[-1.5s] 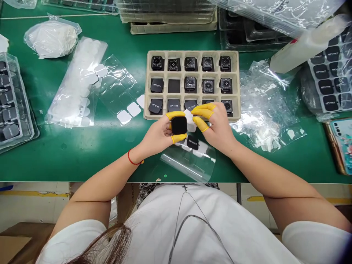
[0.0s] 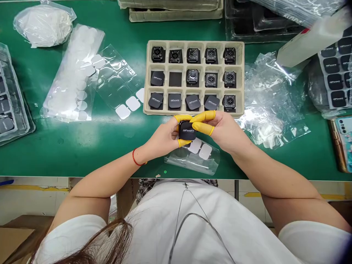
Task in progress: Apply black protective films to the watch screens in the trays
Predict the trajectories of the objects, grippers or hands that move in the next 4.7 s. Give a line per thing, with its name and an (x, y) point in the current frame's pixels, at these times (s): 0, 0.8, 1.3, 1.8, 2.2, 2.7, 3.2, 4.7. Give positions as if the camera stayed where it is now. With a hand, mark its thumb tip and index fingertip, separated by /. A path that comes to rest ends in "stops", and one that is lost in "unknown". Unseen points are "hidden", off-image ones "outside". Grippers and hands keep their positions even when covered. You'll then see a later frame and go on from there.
black smartwatch body: (186, 131) (188, 133) (174, 77) stops
black smartwatch body: (193, 77) (193, 77) (193, 76) (194, 76) (180, 130) (189, 138) (183, 130) (174, 116)
white wiping cloth: hidden hidden (183, 123) (183, 123) (183, 123) (183, 123) (177, 142) hidden
clear film backing sheet: (193, 156) (192, 161) (188, 155) (188, 154) (191, 160) (195, 172) (191, 166) (190, 151)
black protective film with logo: (188, 131) (188, 131) (174, 77) stops
left hand: (191, 141)/(192, 120) (192, 143)/(193, 124) (185, 135)/(187, 116) (183, 131)/(185, 114) (190, 139)/(188, 116) (195, 154)/(197, 130) (191, 145)/(192, 122) (187, 124)/(175, 106)
right hand: (192, 125)/(189, 124) (182, 134)/(180, 116) (176, 70)/(178, 69) (196, 76)/(192, 73) (188, 127)/(184, 128) (222, 108)/(219, 103) (188, 136)/(184, 137) (186, 128)/(183, 127)

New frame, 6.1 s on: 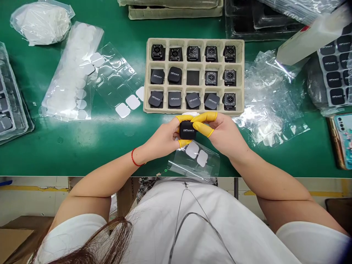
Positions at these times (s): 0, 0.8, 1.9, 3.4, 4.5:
black smartwatch body: (187, 131) (193, 127) (194, 77) stops
black smartwatch body: (211, 78) (211, 78) (180, 127) (187, 128) (173, 109)
white wiping cloth: (191, 115) hidden hidden (181, 140) (194, 111)
clear film backing sheet: (194, 161) (199, 162) (197, 162) (194, 168) (192, 148)
left hand: (192, 141)/(193, 120) (192, 140)/(192, 115) (196, 137)/(192, 115) (193, 144)/(193, 123) (187, 121)/(173, 98)
right hand: (192, 124)/(190, 124) (191, 109)/(186, 109) (188, 135)/(182, 132) (191, 134)/(188, 135) (192, 131)/(185, 120)

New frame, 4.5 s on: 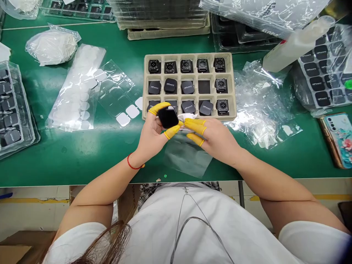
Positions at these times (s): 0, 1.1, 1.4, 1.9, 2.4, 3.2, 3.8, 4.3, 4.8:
black smartwatch body: (168, 117) (173, 121) (168, 115) (172, 119) (171, 119) (186, 137) (185, 137) (188, 134) (204, 86)
clear film backing sheet: (188, 153) (187, 151) (187, 149) (187, 150) (187, 150) (193, 164) (192, 163) (191, 163) (194, 161)
left hand: (182, 127)/(169, 107) (186, 130)/(179, 117) (181, 126)/(172, 108) (184, 130)/(174, 110) (184, 127)/(178, 116) (193, 149)/(191, 130) (192, 148)/(190, 130) (191, 146)/(189, 131) (187, 154)/(194, 133)
right hand: (188, 136)/(181, 126) (193, 134)/(188, 134) (193, 133)/(187, 128) (192, 136)/(187, 125) (193, 130)/(188, 128) (190, 131)/(189, 132) (191, 132)/(189, 133) (183, 137)/(178, 128) (214, 80)/(211, 78)

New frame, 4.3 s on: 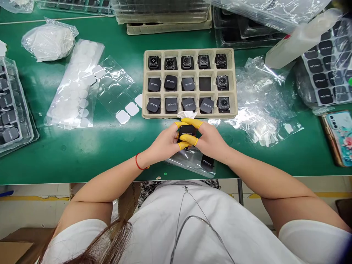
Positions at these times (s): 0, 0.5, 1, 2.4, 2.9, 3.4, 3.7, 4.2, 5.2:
black smartwatch body: (188, 132) (205, 83) stops
black smartwatch body: (222, 82) (222, 81) (219, 82) (181, 130) (181, 128) (162, 113) (168, 114) (168, 117) (184, 132)
white wiping cloth: (187, 115) (187, 115) (187, 115) (188, 114) (175, 137) (188, 108) stops
clear film backing sheet: (191, 161) (194, 159) (197, 161) (189, 158) (187, 161) (180, 150) (180, 147) (184, 147) (194, 158)
left hand: (191, 144)/(189, 129) (188, 152)/(195, 131) (193, 139)/(191, 128) (190, 142)/(188, 122) (188, 143)/(188, 121) (176, 126)/(168, 100) (170, 114)/(176, 113) (176, 119)/(178, 120) (191, 142)/(188, 123)
right hand: (183, 135)/(178, 126) (215, 77)/(212, 76) (212, 93)/(208, 87) (185, 121)/(183, 121) (181, 133)/(177, 134) (203, 119)/(197, 111) (207, 116)/(200, 111) (207, 118)/(203, 116) (189, 127)/(188, 127)

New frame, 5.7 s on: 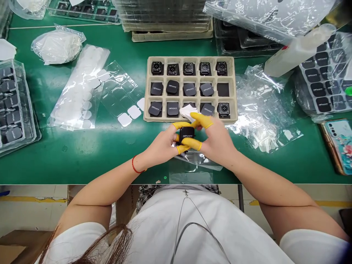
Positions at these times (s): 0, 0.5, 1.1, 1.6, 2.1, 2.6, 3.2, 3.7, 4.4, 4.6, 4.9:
black smartwatch body: (187, 135) (223, 88) stops
black smartwatch body: (222, 68) (222, 68) (213, 75) (178, 134) (182, 138) (180, 132) (166, 121) (169, 125) (180, 133) (176, 125) (179, 129)
white wiping cloth: (188, 112) (188, 112) (188, 112) (188, 112) (188, 112) (172, 145) (190, 100) stops
clear film backing sheet: (194, 164) (193, 158) (192, 153) (190, 170) (191, 163) (190, 170) (190, 156) (174, 160) (173, 164) (175, 159) (177, 165)
black protective film with logo: hidden hidden hidden hidden hidden hidden hidden hidden hidden (184, 114) (182, 131)
left hand: (190, 147)/(189, 129) (186, 141)/(187, 125) (186, 133)/(185, 121) (190, 145)/(183, 118) (190, 149)/(188, 129) (187, 146)/(187, 125) (179, 132)/(164, 108) (179, 135)/(170, 111) (187, 141)/(190, 123) (182, 135)/(178, 112) (186, 139)/(183, 118)
right hand: (183, 140)/(183, 124) (229, 73)/(225, 73) (205, 85)/(204, 78) (181, 130)/(178, 126) (236, 97)/(233, 92) (179, 138)/(176, 138) (184, 126)/(186, 103) (176, 129)/(170, 131) (176, 132)/(175, 131) (192, 114)/(194, 111) (190, 123)/(190, 121)

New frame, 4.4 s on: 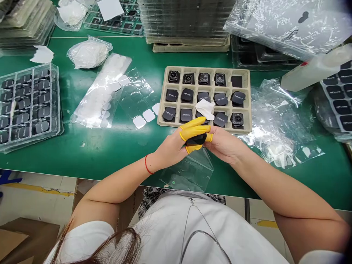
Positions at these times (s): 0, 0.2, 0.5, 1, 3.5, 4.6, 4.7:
black smartwatch body: (194, 139) (189, 131) (192, 135) (196, 141) (238, 82) stops
black smartwatch body: (220, 79) (220, 79) (220, 79) (220, 79) (195, 149) (182, 146) (178, 150)
white wiping cloth: (205, 109) (205, 109) (205, 109) (205, 109) (205, 109) (183, 150) (174, 154)
black protective film with logo: hidden (204, 121) (202, 137) (197, 140) (238, 82) stops
left hand: (202, 148)/(207, 130) (198, 141)/(195, 118) (201, 146)/(198, 124) (201, 150)/(202, 130) (208, 168)/(203, 145) (190, 167)/(185, 143) (183, 170)/(179, 146)
right hand: (192, 137)/(190, 136) (210, 121)/(211, 119) (207, 130)/(207, 128) (200, 134)/(199, 133) (271, 129)/(270, 123) (182, 151)/(180, 151) (179, 147)/(177, 147)

